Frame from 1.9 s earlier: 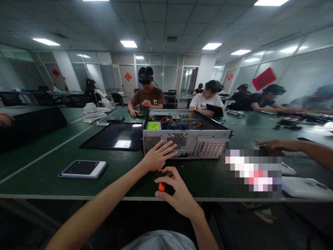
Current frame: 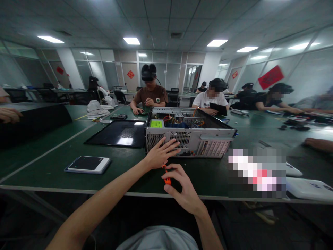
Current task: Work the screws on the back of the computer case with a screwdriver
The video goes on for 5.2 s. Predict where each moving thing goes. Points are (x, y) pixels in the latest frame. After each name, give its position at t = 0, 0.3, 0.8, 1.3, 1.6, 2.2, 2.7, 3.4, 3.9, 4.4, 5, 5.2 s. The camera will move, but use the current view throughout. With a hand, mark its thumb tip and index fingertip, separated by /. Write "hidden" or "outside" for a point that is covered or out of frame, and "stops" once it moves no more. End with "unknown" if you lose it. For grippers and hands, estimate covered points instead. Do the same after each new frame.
orange and black screwdriver: (167, 177) (166, 177) (167, 174) (194, 161) (195, 164) stops
left hand: (166, 158)/(180, 150) (165, 158)/(180, 150) (166, 158)/(179, 150) (162, 155)/(170, 148) (155, 159)/(157, 157) (162, 162)/(166, 161) (174, 163)/(178, 164) (174, 164)/(175, 164) (173, 165)/(177, 163) (173, 163)/(174, 163) (176, 155)/(174, 153) (176, 154)/(174, 153)
right hand: (164, 185)/(163, 178) (160, 187)/(162, 176) (168, 181)/(165, 171) (210, 162)/(204, 159) (209, 164)/(205, 165) stops

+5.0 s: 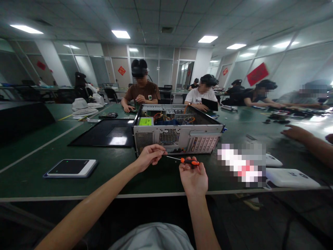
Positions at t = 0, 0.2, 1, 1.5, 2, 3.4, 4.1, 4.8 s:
orange and black screwdriver: (185, 160) (185, 160) (186, 160) (185, 160) (185, 160) (186, 159) (184, 156) (130, 155)
left hand: (165, 153)/(164, 151) (164, 152)/(163, 151) (165, 154)/(165, 152) (163, 153)/(163, 152) (164, 153)/(164, 152) (166, 152)/(165, 151) (161, 151)/(162, 149) (137, 134)/(137, 128)
right hand: (199, 160)/(195, 160) (200, 160)/(196, 160) (201, 161)/(197, 160) (201, 162)/(197, 160) (201, 161)/(197, 160) (201, 162)/(197, 160) (204, 157)/(196, 157) (122, 170)/(123, 157)

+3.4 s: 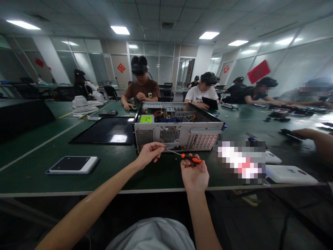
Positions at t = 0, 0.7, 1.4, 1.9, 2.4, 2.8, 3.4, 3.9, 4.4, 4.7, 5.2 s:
orange and black screwdriver: (186, 156) (184, 153) (131, 152) (128, 150) (129, 151) (128, 151) (130, 147) (131, 147) (130, 148) (132, 149) (133, 148)
left hand: (166, 149)/(165, 148) (162, 148)/(162, 146) (138, 132)/(137, 125) (136, 132)/(134, 123) (127, 127)/(130, 122) (149, 112)/(148, 109) (156, 118)/(152, 115) stops
right hand: (201, 159)/(197, 157) (204, 154)/(196, 154) (123, 166)/(124, 154) (118, 164)/(121, 153) (118, 162)/(121, 153) (126, 163)/(125, 149) (127, 160)/(122, 148) (129, 160)/(125, 147) (126, 162)/(125, 148) (123, 160)/(126, 149) (122, 159)/(127, 143)

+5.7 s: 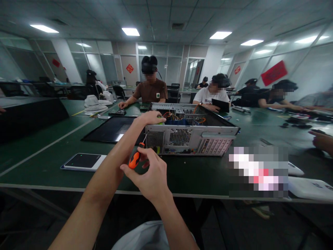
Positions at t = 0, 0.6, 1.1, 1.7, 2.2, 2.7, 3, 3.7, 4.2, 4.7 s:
orange and black screwdriver: (138, 153) (154, 147) (149, 150) (179, 157) (207, 164) (204, 162) (199, 159) (195, 161) (192, 165) (193, 165)
small silver screw: (185, 162) (185, 162) (185, 162) (185, 162) hidden hidden hidden (178, 148) stops
left hand: (164, 120)/(161, 117) (165, 120)/(161, 117) (165, 120)/(161, 118) (156, 109)/(158, 109) (178, 160)/(180, 159) (183, 167)/(183, 165) (181, 163)/(184, 163) (178, 150)/(174, 137) (178, 151)/(176, 140) (177, 151)/(176, 143)
right hand: (121, 166)/(136, 151) (147, 151)/(153, 143) (142, 154)/(141, 150) (162, 169)/(156, 159) (196, 165)/(189, 160) (196, 167)/(186, 163) (195, 169)/(184, 164) (195, 163)/(192, 164) (194, 166)/(196, 173) (194, 166)/(196, 173)

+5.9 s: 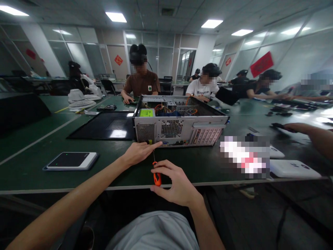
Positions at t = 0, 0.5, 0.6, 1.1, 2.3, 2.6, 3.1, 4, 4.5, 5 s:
left hand: (151, 149)/(160, 142) (151, 149)/(160, 142) (151, 149)/(160, 140) (151, 148)/(159, 138) (162, 111)/(154, 108) (161, 116)/(155, 110) stops
right hand: (152, 188)/(150, 173) (152, 185)/(150, 171) (153, 185)/(150, 172) (153, 185)/(150, 171) (151, 183)/(148, 173) (149, 183)/(152, 170) (148, 188)/(149, 169) (150, 181)/(152, 168) stops

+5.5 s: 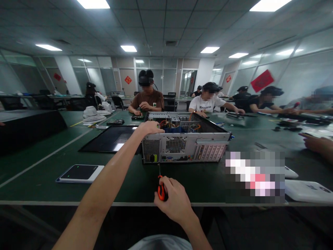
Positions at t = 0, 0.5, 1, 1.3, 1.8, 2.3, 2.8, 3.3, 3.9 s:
orange and black screwdriver: (161, 186) (161, 184) (159, 185) (160, 185) (164, 180) (164, 180) (166, 177) (165, 159) (167, 158)
right hand: (158, 193)/(160, 187) (155, 194)/(154, 184) (153, 200)/(155, 185) (156, 196)/(156, 185) (160, 186)/(157, 184) (162, 185)/(157, 185) (166, 186)/(160, 180) (168, 167)/(160, 162) (171, 166)/(163, 160)

